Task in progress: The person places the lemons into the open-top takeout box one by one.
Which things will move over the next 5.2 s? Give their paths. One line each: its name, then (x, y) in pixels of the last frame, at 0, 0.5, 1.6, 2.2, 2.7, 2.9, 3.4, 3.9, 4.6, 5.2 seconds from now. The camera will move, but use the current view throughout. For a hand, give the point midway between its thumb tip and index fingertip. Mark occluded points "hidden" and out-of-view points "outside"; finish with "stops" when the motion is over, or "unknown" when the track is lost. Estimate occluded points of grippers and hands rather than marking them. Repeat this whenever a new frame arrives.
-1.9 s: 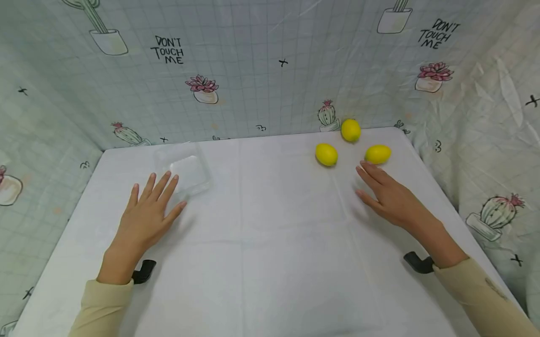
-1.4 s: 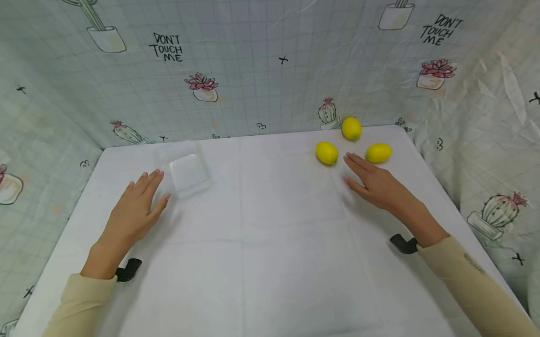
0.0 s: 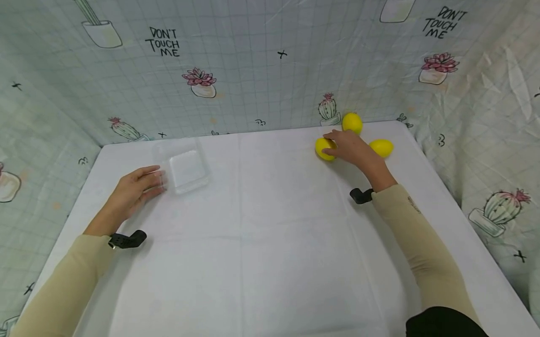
yellow lemon: (326, 149) (326, 149) (323, 150) (291, 148) (265, 151) (255, 150) (232, 147) (211, 150) (181, 145) (170, 144)
right hand: (322, 145) (322, 146) (321, 147) (288, 146) (260, 150) (252, 149) (228, 147) (207, 149) (176, 143) (164, 143)

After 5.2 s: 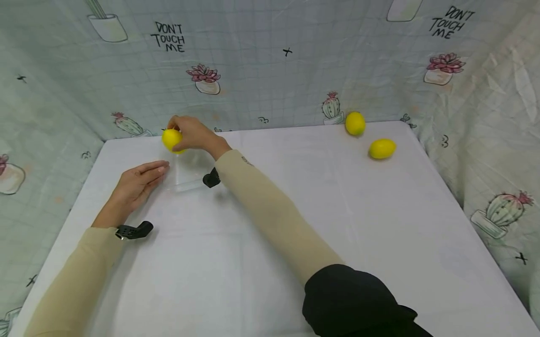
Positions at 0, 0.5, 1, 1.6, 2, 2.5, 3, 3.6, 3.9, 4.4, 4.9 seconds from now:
yellow lemon: (174, 140) (180, 148) (184, 153) stops
yellow lemon: (382, 149) (382, 149) (382, 149) (382, 149) (382, 149) (382, 149) (382, 149) (383, 148) (379, 147) (371, 152) (368, 153)
right hand: (168, 139) (173, 145) (180, 143) (251, 150) (295, 149) (340, 147) (390, 141) (388, 143) (381, 142) (368, 149) (368, 151)

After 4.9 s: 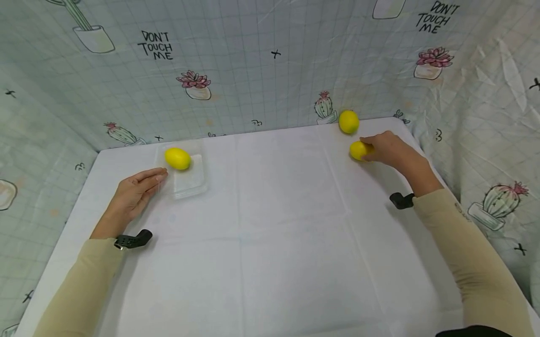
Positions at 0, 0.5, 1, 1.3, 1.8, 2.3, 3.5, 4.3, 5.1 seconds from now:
yellow lemon: (361, 151) (358, 153) (341, 153) (323, 153) (298, 153) (273, 153) (220, 152) (187, 144) (183, 142)
right hand: (361, 149) (358, 153) (340, 154) (322, 153) (297, 154) (271, 154) (217, 152) (181, 143) (173, 140)

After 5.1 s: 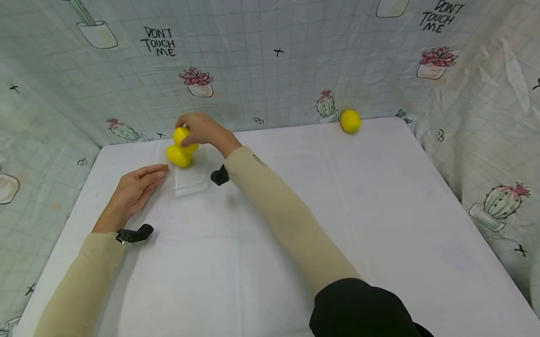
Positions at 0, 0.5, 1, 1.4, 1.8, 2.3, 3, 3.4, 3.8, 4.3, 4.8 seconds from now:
yellow lemon: (185, 139) (191, 148) (194, 157) (193, 162) stops
right hand: (175, 137) (184, 147) (187, 154) (187, 156) (194, 149) (252, 138) (335, 130) (353, 114) (351, 114) (348, 117) (348, 118)

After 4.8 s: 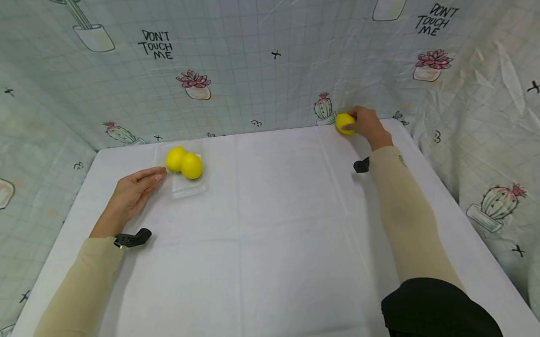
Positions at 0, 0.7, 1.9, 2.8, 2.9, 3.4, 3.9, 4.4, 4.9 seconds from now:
yellow lemon: (345, 124) (345, 126) (311, 138) (279, 145) (275, 146) (256, 150) (235, 154) (212, 158) (192, 164)
right hand: (345, 120) (343, 121) (309, 138) (276, 146) (273, 147) (253, 150) (230, 155) (208, 158) (185, 163)

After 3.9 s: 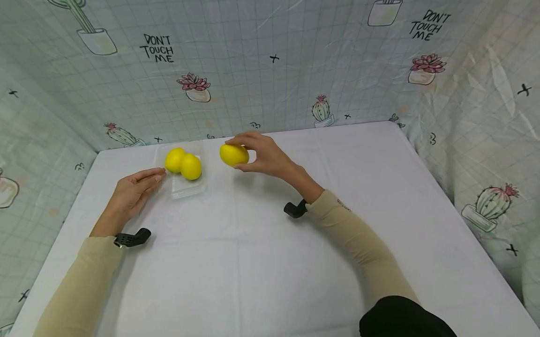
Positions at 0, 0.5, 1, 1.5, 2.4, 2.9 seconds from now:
yellow lemon: (234, 154) (212, 159) (192, 164) (172, 163) (168, 167) (172, 177)
right hand: (229, 156) (207, 159) (185, 164) (167, 162) (161, 167) (164, 177)

